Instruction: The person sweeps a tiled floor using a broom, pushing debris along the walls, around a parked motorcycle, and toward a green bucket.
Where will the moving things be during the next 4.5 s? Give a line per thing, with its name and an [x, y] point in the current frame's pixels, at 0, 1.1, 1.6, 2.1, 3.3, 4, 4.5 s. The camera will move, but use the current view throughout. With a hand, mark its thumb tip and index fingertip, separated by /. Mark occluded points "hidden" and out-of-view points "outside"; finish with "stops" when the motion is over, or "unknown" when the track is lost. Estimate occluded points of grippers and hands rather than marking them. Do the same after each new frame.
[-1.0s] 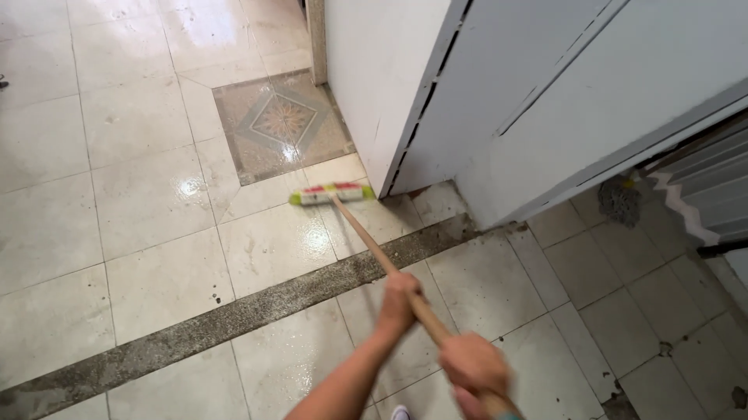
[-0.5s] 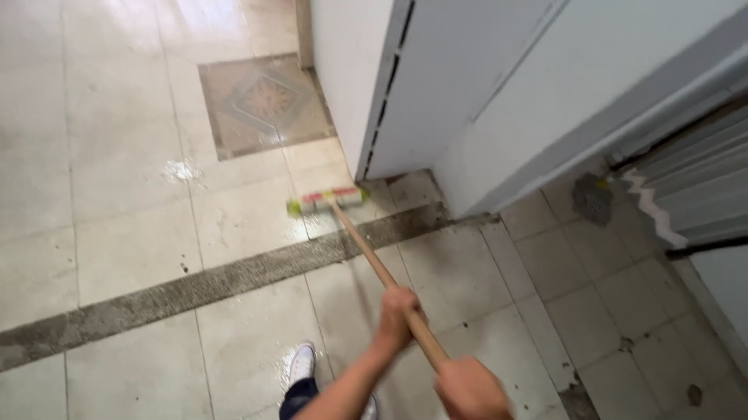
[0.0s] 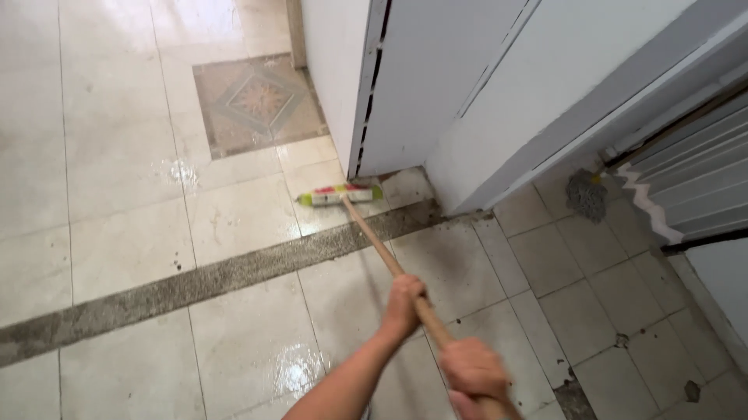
wooden-handled broom with green and white head: [387, 258] [506, 254] [534, 243] [572, 242] [592, 245] [610, 289] [605, 250]
left hand: [428, 302]/[424, 306] [509, 283]/[510, 287] [535, 277]/[538, 278] [566, 273]/[567, 278] [582, 278]/[588, 276] [593, 304]/[597, 301] [551, 249]/[547, 243]
right hand: [453, 393]/[463, 403] [626, 363]/[626, 369] [696, 337]/[683, 346] outside/[734, 337] outside outside [591, 246]/[585, 243]

